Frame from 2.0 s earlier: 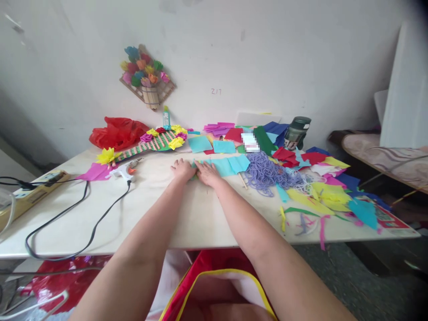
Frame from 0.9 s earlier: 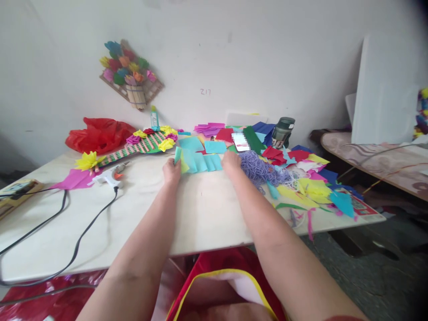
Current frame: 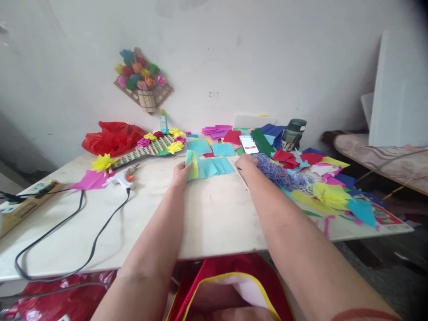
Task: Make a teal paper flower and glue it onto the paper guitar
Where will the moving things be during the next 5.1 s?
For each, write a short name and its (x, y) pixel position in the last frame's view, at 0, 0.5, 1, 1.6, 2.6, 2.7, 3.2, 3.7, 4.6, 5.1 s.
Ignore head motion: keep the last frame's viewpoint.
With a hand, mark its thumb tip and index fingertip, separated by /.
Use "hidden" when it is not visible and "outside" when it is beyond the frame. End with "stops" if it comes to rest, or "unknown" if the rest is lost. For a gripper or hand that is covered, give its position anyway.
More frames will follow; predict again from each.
teal paper sheet: (207, 166) (207, 167) (199, 163) (195, 164) stops
black-handled scissors: hidden (238, 160) (219, 161) (217, 178) (211, 175) stops
left hand: (195, 162)/(193, 165) (195, 163)/(194, 163) (191, 160)/(190, 160) (186, 160)/(185, 159) stops
right hand: (237, 163)/(241, 160) (236, 159)/(236, 158) (214, 163)/(215, 160) (215, 182)/(214, 185) (207, 172)/(208, 179) (208, 172)/(207, 178) (206, 174)/(206, 179) (204, 174)/(208, 180) (203, 176)/(208, 181) (203, 178)/(209, 181)

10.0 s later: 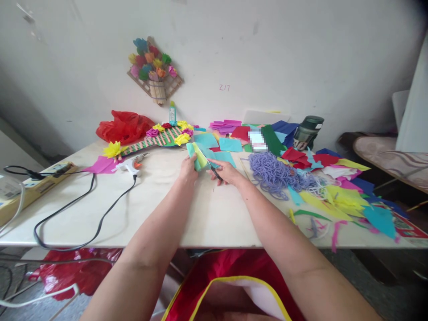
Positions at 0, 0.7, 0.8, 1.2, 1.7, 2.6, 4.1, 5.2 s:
right hand: (205, 172)/(207, 160) (207, 166)/(211, 169) (207, 166)/(211, 168) (206, 166)/(211, 170) (205, 165)/(212, 170) (204, 165)/(212, 170) (205, 162)/(209, 167) (204, 163)/(207, 166)

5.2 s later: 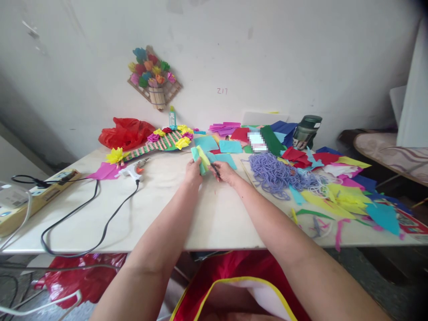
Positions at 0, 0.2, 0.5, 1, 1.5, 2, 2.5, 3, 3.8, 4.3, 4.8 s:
right hand: (205, 166)/(208, 169) (205, 165)/(207, 166) (206, 162)/(210, 168) (205, 160)/(211, 166) (203, 159)/(209, 164) (203, 160)/(208, 164) (205, 159)/(210, 164) (206, 158)/(211, 164) (204, 160)/(207, 162) (206, 157)/(211, 164) (207, 157)/(212, 164)

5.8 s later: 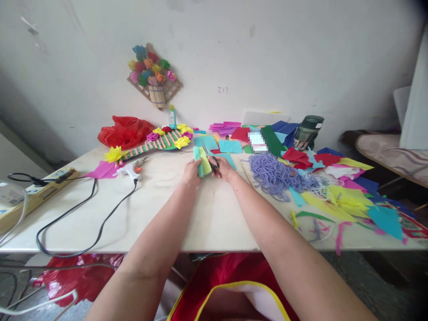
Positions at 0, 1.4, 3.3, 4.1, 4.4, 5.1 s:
black-handled scissors: (214, 165) hidden (240, 169) stops
left hand: (203, 158)/(202, 158) (203, 155)/(199, 156) (203, 159)/(200, 158) (195, 154)/(195, 157) (198, 161)/(198, 159) (196, 156)/(195, 159)
right hand: (206, 156)/(208, 163) (216, 158)/(210, 160) (212, 162)/(211, 163) (215, 160)/(216, 151) stops

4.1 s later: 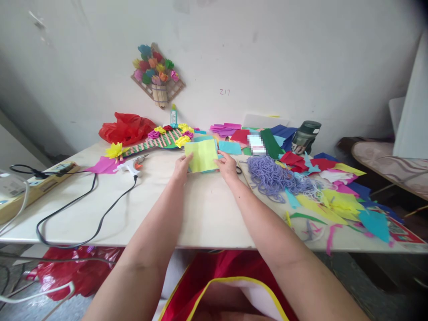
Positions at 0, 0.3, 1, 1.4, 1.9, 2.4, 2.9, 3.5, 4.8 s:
teal paper sheet: (201, 155) (203, 153) (203, 153) (202, 152) (205, 148) (194, 150) (176, 158) (175, 164) (175, 163)
yellow paper square: (201, 156) (202, 156) (203, 155) (202, 154) (204, 156) (207, 157) (223, 154) (225, 156) (210, 168)
left hand: (195, 154)/(195, 156) (198, 160)/(198, 159) (196, 155)/(195, 158) (195, 154)/(192, 157) (197, 155)/(190, 160) (190, 151)/(188, 156) (165, 157)/(168, 159) (203, 162)/(201, 161) (201, 163)/(202, 159)
right hand: (214, 160)/(215, 151) (215, 160)/(216, 151) (217, 161)/(214, 149) (213, 160)/(214, 149) (214, 158)/(217, 158) (219, 157)/(221, 159) (233, 155)/(234, 155) (235, 154)/(238, 155) (221, 160)/(224, 165)

